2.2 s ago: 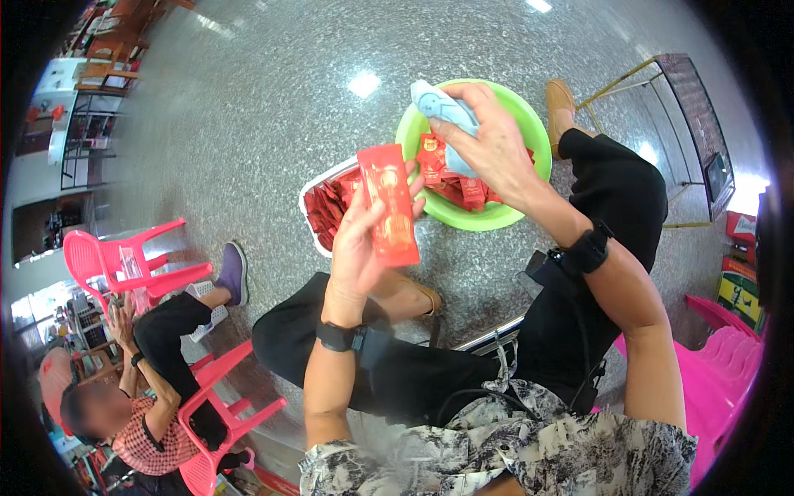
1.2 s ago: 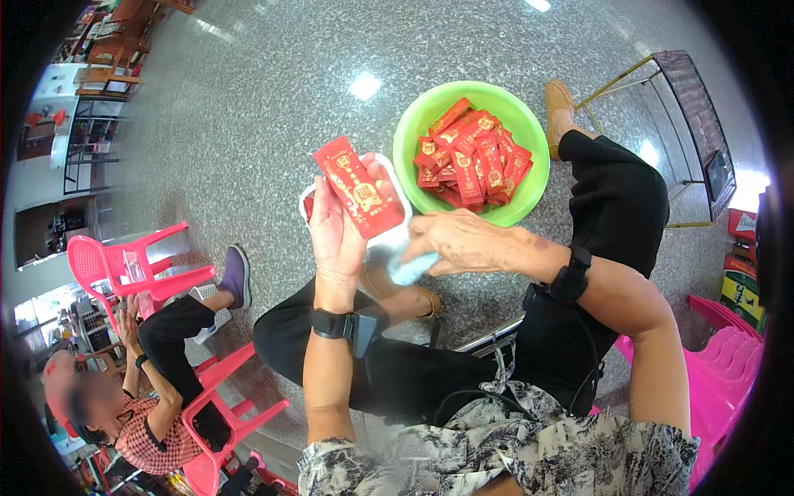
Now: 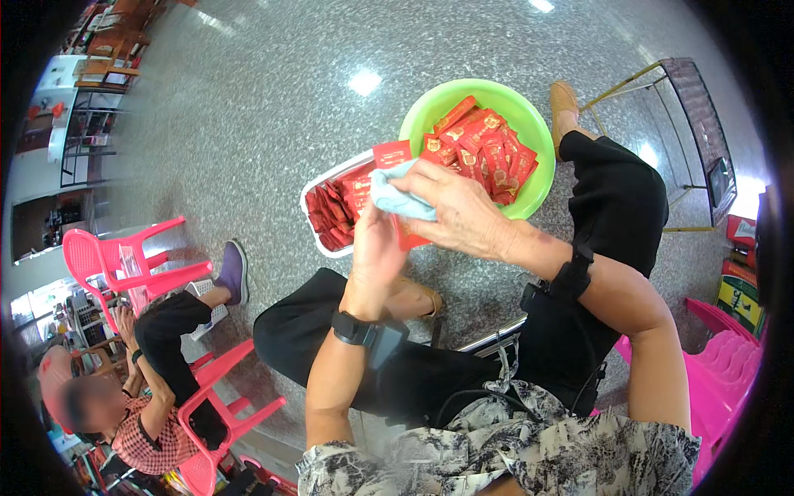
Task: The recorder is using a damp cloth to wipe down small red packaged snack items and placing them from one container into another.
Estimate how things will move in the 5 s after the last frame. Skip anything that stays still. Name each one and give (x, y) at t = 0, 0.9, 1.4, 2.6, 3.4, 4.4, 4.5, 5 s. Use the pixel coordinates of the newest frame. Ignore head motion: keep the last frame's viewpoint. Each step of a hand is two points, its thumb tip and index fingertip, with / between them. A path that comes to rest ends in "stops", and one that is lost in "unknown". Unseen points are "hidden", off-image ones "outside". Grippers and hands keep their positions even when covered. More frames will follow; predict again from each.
light blue cloth: (397, 193) (431, 199) (540, 185) (507, 219) (495, 221) (441, 182) (458, 168) (440, 170)
red snack packet: (401, 192) (448, 219) (472, 220) (477, 172) stops
red snack packet: hidden hidden hidden (384, 216) (383, 216) (434, 217) (441, 214) (434, 198)
left hand: (373, 186)/(402, 169) (412, 184)/(439, 179) (465, 199)/(469, 188) (370, 229)/(369, 222) (367, 240)/(372, 229) (439, 203)/(440, 174) (445, 211)/(446, 175) (406, 177)/(435, 167)
right hand: (417, 214)/(397, 180) (446, 211)/(434, 187) (527, 193)/(523, 182) (523, 217)/(514, 208) (507, 216)/(499, 209) (444, 192)/(436, 165) (455, 171)/(448, 144) (454, 193)/(442, 161)

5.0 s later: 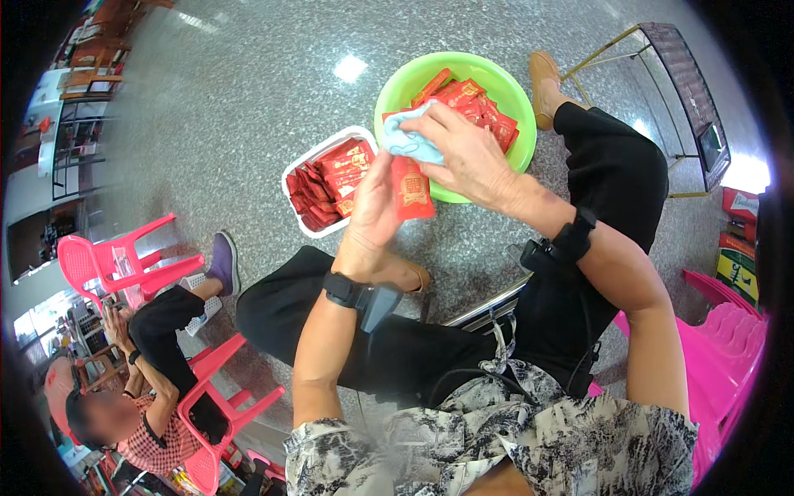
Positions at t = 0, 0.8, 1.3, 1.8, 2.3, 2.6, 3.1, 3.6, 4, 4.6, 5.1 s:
light blue cloth: (411, 138) (409, 204) (427, 188) (433, 164) (411, 159) (422, 134) (405, 159) (427, 209) (502, 200) (513, 188) (493, 183)
red snack packet: (408, 167) (376, 149) (383, 146) (375, 148) (409, 171) (413, 173) (401, 160) (397, 146) (436, 146) (456, 127) (456, 127)
left hand: (378, 148)/(408, 137) (349, 132)/(382, 115) (366, 137)/(385, 123) (380, 143)/(377, 120) (367, 144)/(406, 136) (404, 160)/(404, 137) (373, 144)/(398, 131) (381, 134)/(399, 125) (424, 135)/(430, 131) (353, 198)/(349, 187) (344, 196)/(339, 186)
right hand: (426, 160)/(412, 128) (437, 223)/(407, 201) (448, 196)/(429, 175) (446, 179)/(429, 154) (417, 168)/(400, 145) (425, 140)/(416, 113) (418, 176)/(406, 150) (456, 220)/(434, 205) (500, 205)/(495, 203) (488, 212)/(482, 204) (464, 211)/(460, 204)

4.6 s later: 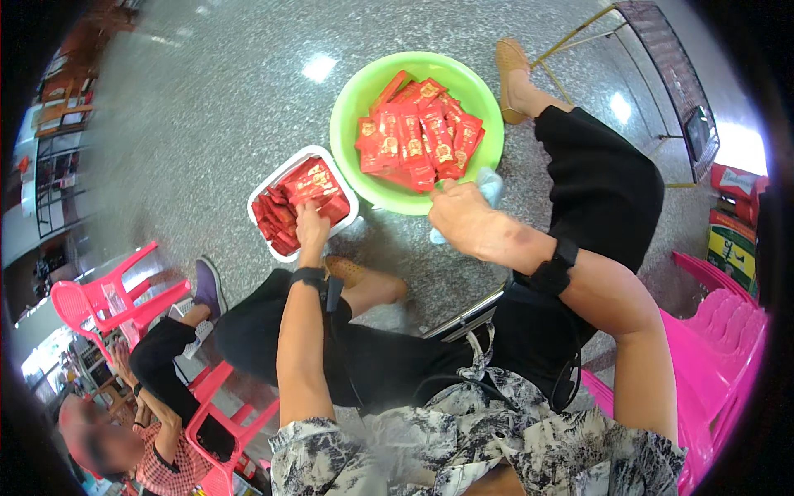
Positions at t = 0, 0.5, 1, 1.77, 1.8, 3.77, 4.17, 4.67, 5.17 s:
light blue cloth: (478, 196) (457, 193) (349, 180) (397, 168) (401, 168) (352, 222) (364, 171) (362, 170) (414, 231)
red snack packet: (325, 206) (318, 209) (323, 180) (360, 199) (359, 198) (351, 173) (355, 206) (357, 186) (400, 179)
left hand: (321, 216)/(316, 204) (310, 216)/(305, 207) (308, 177)/(316, 154) (342, 191)/(349, 161) (336, 191)/(345, 161) (306, 170)/(341, 149) (337, 185)/(345, 160) (309, 168)/(347, 143) (378, 160)/(396, 154)
right hand: (453, 224)/(446, 216) (428, 225)/(424, 217) (365, 202)/(347, 174) (380, 152)/(370, 125) (382, 146)/(374, 119) (373, 232)/(343, 211) (368, 178)/(353, 151) (374, 189)/(359, 159) (421, 232)/(408, 229)

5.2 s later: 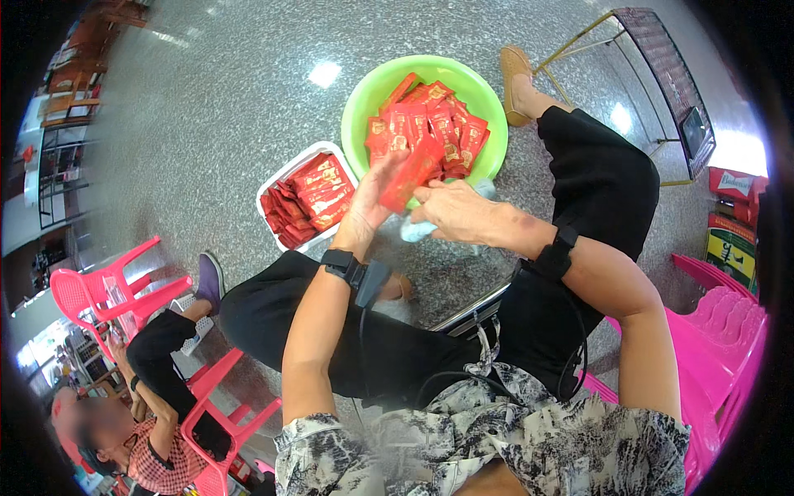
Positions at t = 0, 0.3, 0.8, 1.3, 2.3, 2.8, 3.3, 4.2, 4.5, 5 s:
light blue cloth: (424, 223) (465, 220) (481, 198) (474, 199) (343, 181) (352, 146) (362, 233) (384, 154) (385, 111) (357, 230)
red snack packet: (412, 174) (419, 152) (419, 134) stops
red snack packet: hidden hidden (323, 176) (321, 177) (350, 192) (339, 188) (306, 181) (359, 208) (340, 208) (336, 187)
left hand: (391, 154)/(408, 150) (398, 135)/(409, 132) (316, 166)/(313, 161) (333, 198)/(323, 175) (307, 170)/(348, 153) (310, 165)/(337, 142) (271, 165)/(299, 136) (376, 195)/(369, 154) (326, 165)/(349, 138) (312, 158)/(333, 135)
right hand: (431, 223)/(419, 221) (472, 222)/(463, 219) (454, 224)/(448, 218) (448, 237)/(442, 222) (358, 191)/(336, 170) (365, 156)/(350, 129) (386, 235)/(361, 224) (377, 145)/(366, 124) (388, 121)/(373, 92) (379, 242)/(349, 228)

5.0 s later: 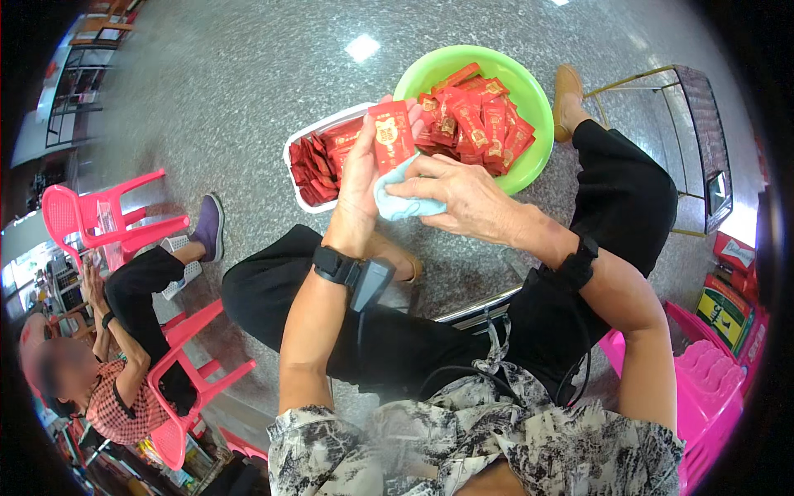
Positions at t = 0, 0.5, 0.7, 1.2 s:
light blue cloth: (403, 196) (481, 232) (498, 218) (509, 207)
red snack packet: (395, 146) (429, 154) (460, 148) (453, 116)
left hand: (369, 113)/(393, 97) (416, 124)/(431, 125) (445, 117)/(451, 114) (357, 150)/(355, 147)
right hand: (423, 213)/(397, 192) (487, 235)/(483, 234) (494, 230)/(490, 229) (486, 240)/(480, 230)

